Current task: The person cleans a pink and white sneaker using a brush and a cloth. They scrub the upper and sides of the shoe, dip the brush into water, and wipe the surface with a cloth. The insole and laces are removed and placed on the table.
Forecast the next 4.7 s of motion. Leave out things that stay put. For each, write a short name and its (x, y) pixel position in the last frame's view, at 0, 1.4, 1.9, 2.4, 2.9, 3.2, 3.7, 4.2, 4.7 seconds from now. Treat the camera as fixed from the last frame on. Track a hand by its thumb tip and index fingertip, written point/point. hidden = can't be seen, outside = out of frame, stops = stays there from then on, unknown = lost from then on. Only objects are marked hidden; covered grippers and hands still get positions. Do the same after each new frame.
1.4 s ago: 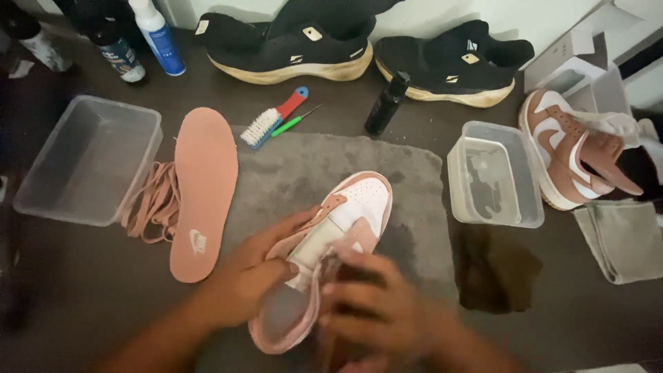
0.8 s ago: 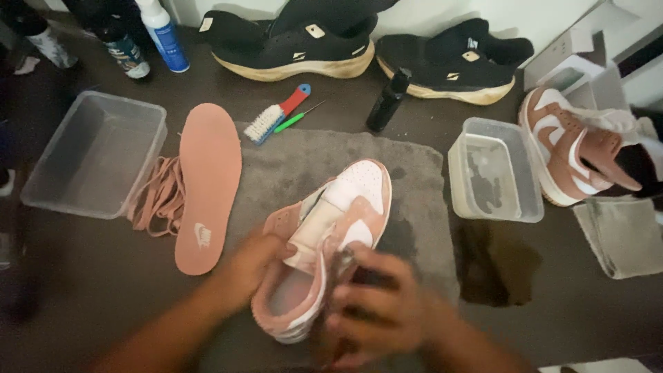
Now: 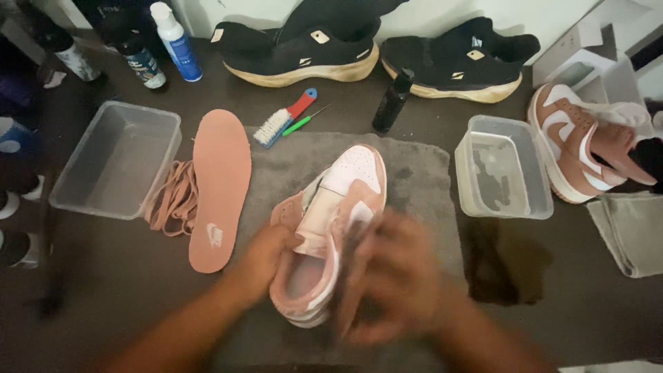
pink and white sneaker: (329, 230) (327, 238) (329, 240) (328, 249) (330, 254) (331, 263) (331, 261) (326, 246) (327, 240)
wooden shoe brush: (353, 278) (395, 221) (374, 243) (371, 240) (382, 220) (382, 220) (384, 216) (385, 219) (407, 208)
left hand: (297, 240)/(320, 221) (297, 246)/(326, 206) (297, 262)/(335, 207) (298, 261)/(335, 209) (300, 269)/(336, 214) (302, 272)/(343, 219) (301, 274)/(341, 217) (288, 268)/(326, 206) (287, 263)/(324, 198)
right hand: (348, 325)/(353, 276) (364, 268)/(376, 238) (363, 281)/(376, 232) (360, 272)/(372, 226) (377, 233)/(387, 198) (368, 252)/(375, 200) (368, 244)/(384, 202) (374, 255)/(378, 227) (382, 244)/(406, 196)

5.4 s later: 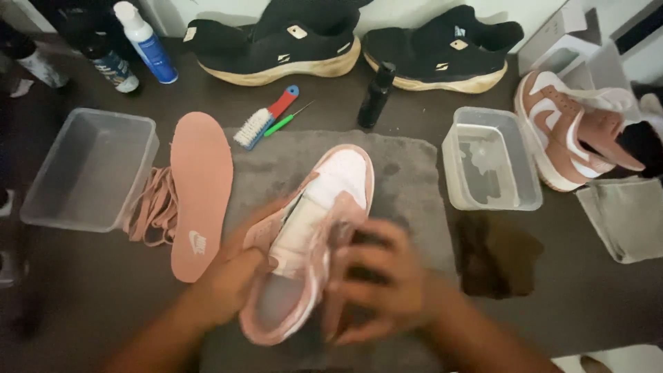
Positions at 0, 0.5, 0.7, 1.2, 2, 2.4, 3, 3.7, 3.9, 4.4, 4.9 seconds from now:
pink and white sneaker: (309, 240) (312, 238) (315, 242) (313, 243) (298, 222) (287, 217) (283, 219) (300, 219) (313, 234) (317, 274) (307, 264)
wooden shoe brush: (337, 280) (314, 291) (359, 236) (350, 249) (364, 208) (341, 227) (388, 253) stops
dark brown cloth: (498, 256) (498, 256) (498, 256) (498, 256) (498, 256) (498, 256) (498, 256) (503, 269) (522, 269) (357, 198) (382, 193)
left hand: (285, 254)/(318, 196) (276, 265)/(311, 206) (276, 267)/(313, 207) (275, 267)/(310, 203) (253, 231)/(272, 224) (245, 218)/(269, 206) (231, 229)/(216, 290) (254, 239)/(277, 225) (276, 258)/(303, 202) (282, 299)/(306, 213) (265, 304)/(295, 206)
right hand: (337, 324)/(337, 272) (339, 354)/(320, 290) (350, 312)/(343, 250) (348, 327)/(339, 273) (378, 241)/(403, 180) (352, 245)/(369, 191) (397, 280)/(420, 231) (505, 285)/(531, 247) (526, 288)/(557, 252) (390, 191)/(344, 187) (392, 208)/(391, 177)

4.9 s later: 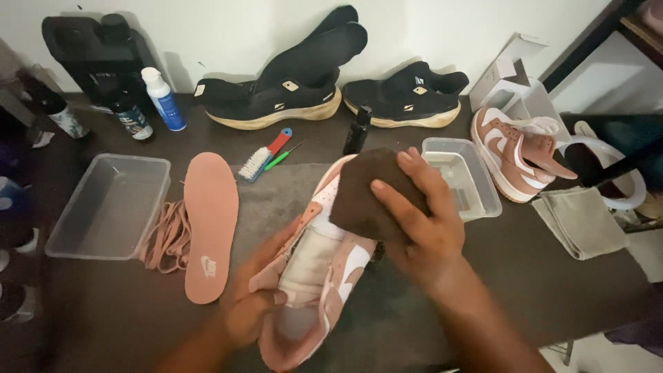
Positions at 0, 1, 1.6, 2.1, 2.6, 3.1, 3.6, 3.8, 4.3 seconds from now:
pink and white sneaker: (316, 264) (291, 236) (272, 222) (260, 213) (266, 217) (294, 231) (315, 240) (309, 235) (306, 233)
dark brown cloth: (373, 197) (342, 239) (320, 261) (312, 306) (379, 226) (392, 212) (389, 213) (357, 221) (330, 247)
left hand: (284, 298)/(302, 219) (260, 272)/(272, 227) (242, 260)/(253, 226) (226, 246)/(230, 245) (230, 244)/(232, 238) (265, 261)/(282, 207) (290, 268)/(298, 212) (286, 269)/(291, 208) (284, 271)/(287, 207)
right hand: (381, 209)/(378, 185) (343, 254)/(347, 230) (323, 277)/(321, 248) (325, 316)/(307, 293) (427, 227)/(397, 209) (388, 226)/(407, 189) (400, 228)/(413, 206) (364, 231)/(356, 217) (341, 265)/(319, 249)

